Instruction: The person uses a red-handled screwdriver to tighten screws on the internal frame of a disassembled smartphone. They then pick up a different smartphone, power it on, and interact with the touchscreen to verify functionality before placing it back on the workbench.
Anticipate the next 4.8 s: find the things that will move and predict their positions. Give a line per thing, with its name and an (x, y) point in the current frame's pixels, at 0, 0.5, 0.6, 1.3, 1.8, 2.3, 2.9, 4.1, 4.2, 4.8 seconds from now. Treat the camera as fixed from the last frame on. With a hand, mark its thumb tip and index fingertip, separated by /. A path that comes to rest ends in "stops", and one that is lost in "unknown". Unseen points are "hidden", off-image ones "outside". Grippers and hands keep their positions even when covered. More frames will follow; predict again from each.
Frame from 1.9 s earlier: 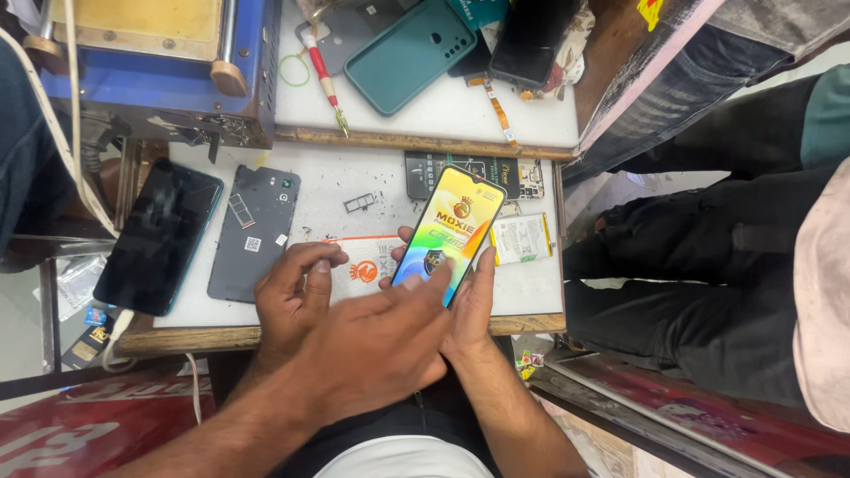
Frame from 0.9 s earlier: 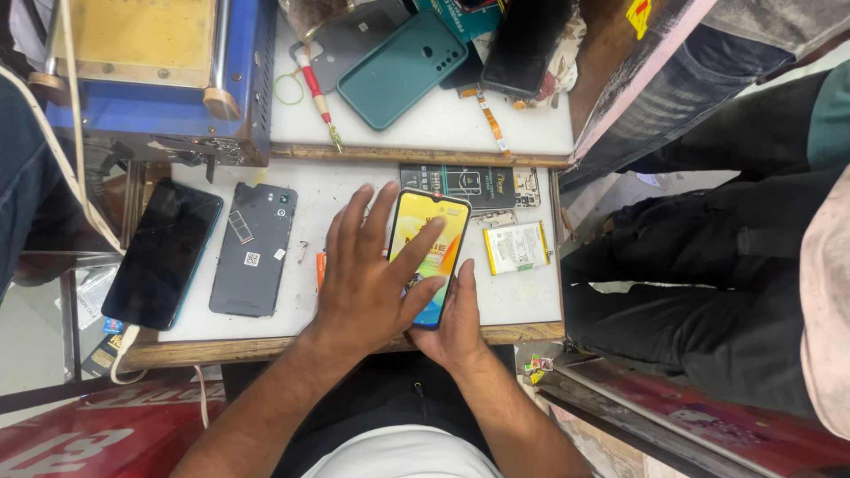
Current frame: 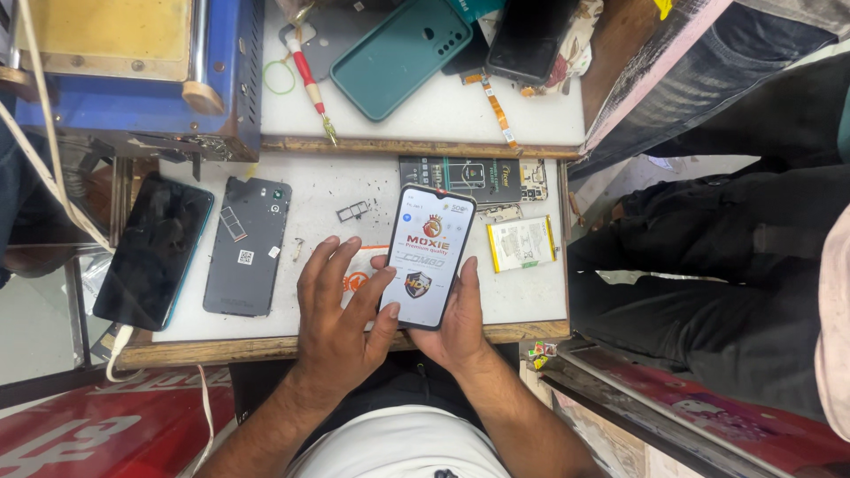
left hand: (395, 304)/(389, 270) (450, 297)/(441, 246) (445, 302)/(439, 260) (420, 331)/(416, 294) (427, 319)/(413, 275) (445, 264)/(438, 215) (431, 339)/(430, 304) (431, 263)/(427, 215) (435, 278)/(436, 232) (419, 317)/(419, 285)
right hand: (479, 257)/(403, 239) (480, 260)/(420, 235) (479, 257)/(422, 237) (487, 257)/(407, 240) (487, 257)/(412, 239) (484, 257)/(439, 221) (486, 254)/(411, 238) (478, 252)/(425, 222) (478, 248)/(430, 220) (480, 250)/(409, 234)

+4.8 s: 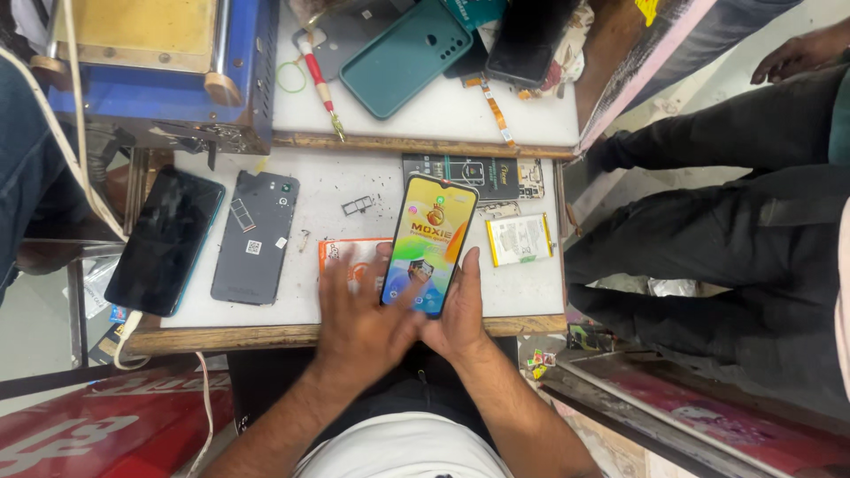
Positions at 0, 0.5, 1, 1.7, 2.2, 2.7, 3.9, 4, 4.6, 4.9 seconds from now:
smartphone with open back and printed screen film: (429, 244) (426, 247) (426, 250) (419, 254) (414, 260) (421, 257) (432, 257) (433, 256) (428, 253) (420, 256)
left hand: (420, 314)/(421, 282) (385, 317)/(396, 290) (403, 296)/(408, 265) (379, 261)/(374, 225) (387, 206)/(392, 177) (378, 253)/(371, 204) (402, 314)/(396, 276) (410, 321)/(406, 281) (376, 306)/(370, 279) (424, 323)/(419, 284)
right hand: (480, 249)/(411, 234) (477, 249)/(399, 236) (474, 252)/(407, 233) (428, 293)/(409, 235) (431, 277)/(393, 243) (457, 264)/(400, 247) (479, 264)/(417, 244) (478, 263)/(411, 244) (476, 258)/(404, 240) (466, 256)/(410, 243)

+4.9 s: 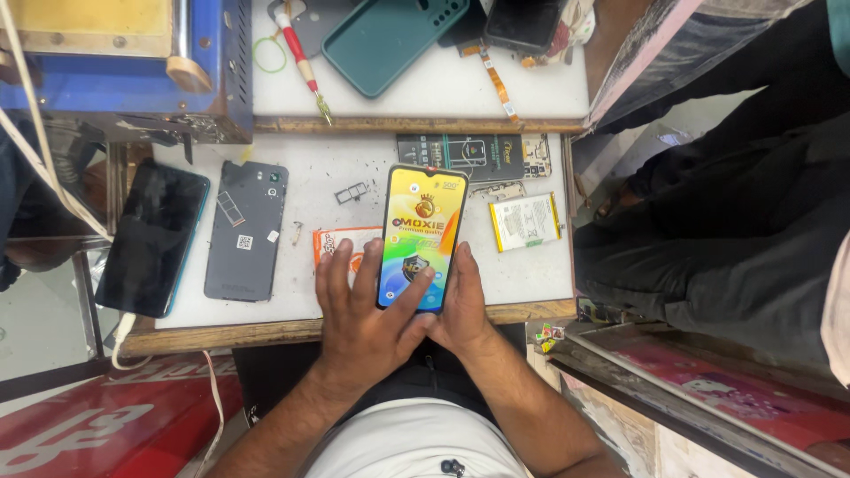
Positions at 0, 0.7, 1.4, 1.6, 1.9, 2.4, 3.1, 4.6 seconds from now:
left hand: (426, 311)/(420, 271) (377, 189)/(372, 164) (402, 186)/(406, 175) (402, 197)/(403, 181) (399, 201)/(401, 187) (415, 285)/(420, 271) (408, 310)/(401, 278) (399, 315)/(390, 302)
right hand: (469, 239)/(410, 226) (412, 275)/(393, 234) (466, 253)/(389, 226) (467, 252)/(388, 229) (466, 254)/(397, 227) (476, 254)/(420, 223) (495, 243)/(408, 229) (485, 247)/(403, 233)

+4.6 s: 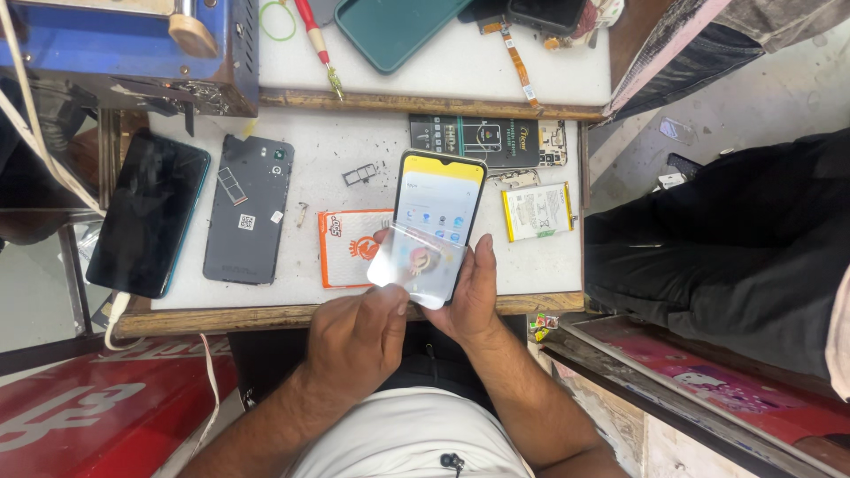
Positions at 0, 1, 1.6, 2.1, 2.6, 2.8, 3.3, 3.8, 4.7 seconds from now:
left hand: (404, 302)/(397, 289) (406, 288)/(398, 271) (407, 305)/(404, 292) (409, 297)/(408, 283) (402, 322)/(391, 312) (399, 301)/(397, 278) (420, 294)/(414, 257) (414, 255)/(415, 219) (428, 205)/(425, 152)
right hand: (494, 236)/(409, 217) (496, 235)/(409, 217) (498, 232)/(409, 214) (499, 233)/(410, 213) (497, 228)/(408, 212) (495, 230)/(411, 213) (495, 227)/(406, 216) (492, 228)/(416, 206) (486, 232)/(435, 197)

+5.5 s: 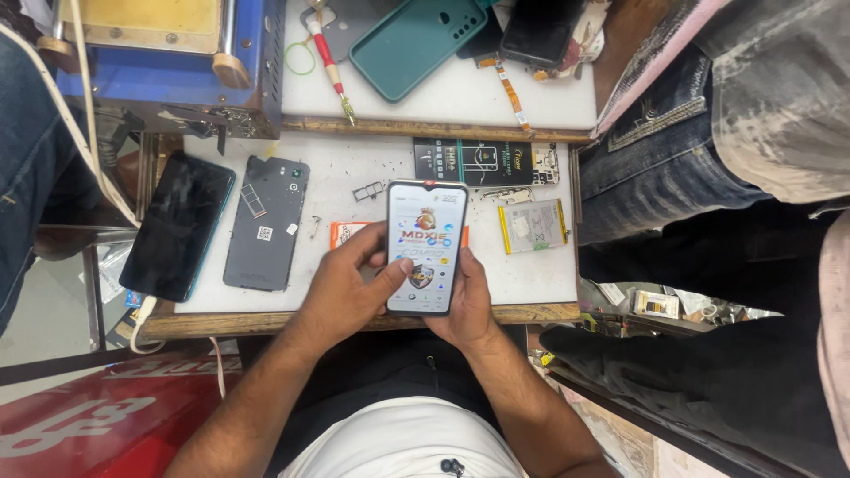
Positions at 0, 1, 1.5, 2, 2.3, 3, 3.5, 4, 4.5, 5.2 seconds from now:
smartphone with open back and printed screen film: (425, 248) (399, 247) (401, 261) stops
SIM tray: (252, 200) (252, 200) (252, 200) (252, 200) (252, 200) (252, 200) hidden hidden hidden (210, 250)
left hand: (409, 261)/(406, 228) (394, 260)/(399, 242) (412, 297)/(406, 261) (293, 261)/(264, 229) (298, 276)/(256, 220) (265, 254)/(229, 203) (306, 241)/(290, 211) (311, 240)/(299, 213) (255, 232)/(253, 232) (262, 238)/(257, 218)
right hand: (470, 245)/(412, 230) (532, 270)/(528, 243) (508, 274)/(499, 257) (510, 278)/(501, 263) (510, 277)/(500, 261) (510, 276)/(501, 260) (443, 285)/(431, 271) (372, 310)/(356, 292) (304, 259)/(300, 238) (321, 248)/(307, 232)

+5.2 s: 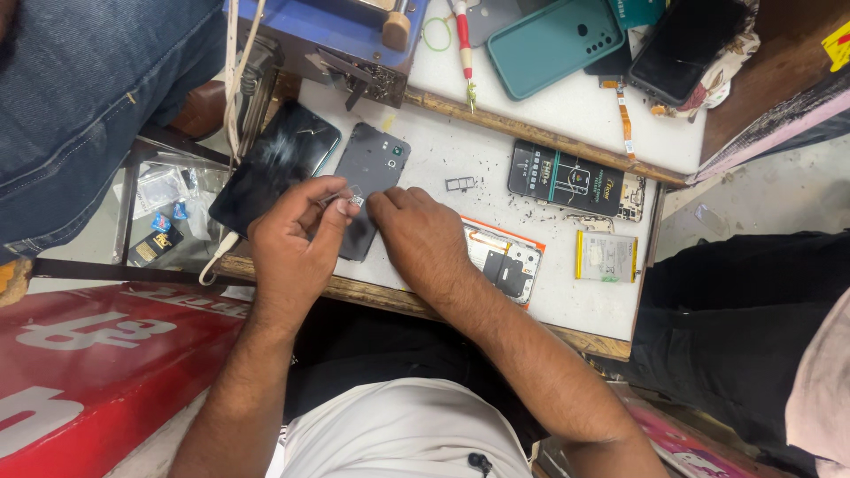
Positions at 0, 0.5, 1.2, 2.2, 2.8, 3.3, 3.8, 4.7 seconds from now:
smartphone with open back and printed screen film: (478, 260) (478, 260) (478, 260) (478, 260) (477, 258) (472, 258) (477, 256) (457, 257)
SIM tray: (337, 203) (337, 202) (398, 240) (438, 251) (437, 236) hidden hidden hidden
flat orange and white box: (481, 260) (481, 260) (481, 260) (481, 260) (481, 260) (481, 260) (478, 259) (511, 247)
left hand: (344, 201)/(343, 181) (344, 203)/(344, 183) (388, 237)/(398, 223) (411, 252)/(423, 233) (412, 237)/(412, 224) (430, 240)/(431, 232) (444, 230)/(441, 223) (449, 250)/(446, 245)
right hand: (387, 225)/(379, 206) (389, 229)/(380, 207) (404, 238)/(409, 203) (424, 249)/(428, 222) (491, 267)/(500, 241) (482, 298)/(481, 267) (476, 294)/(483, 264) (461, 284)/(490, 273)

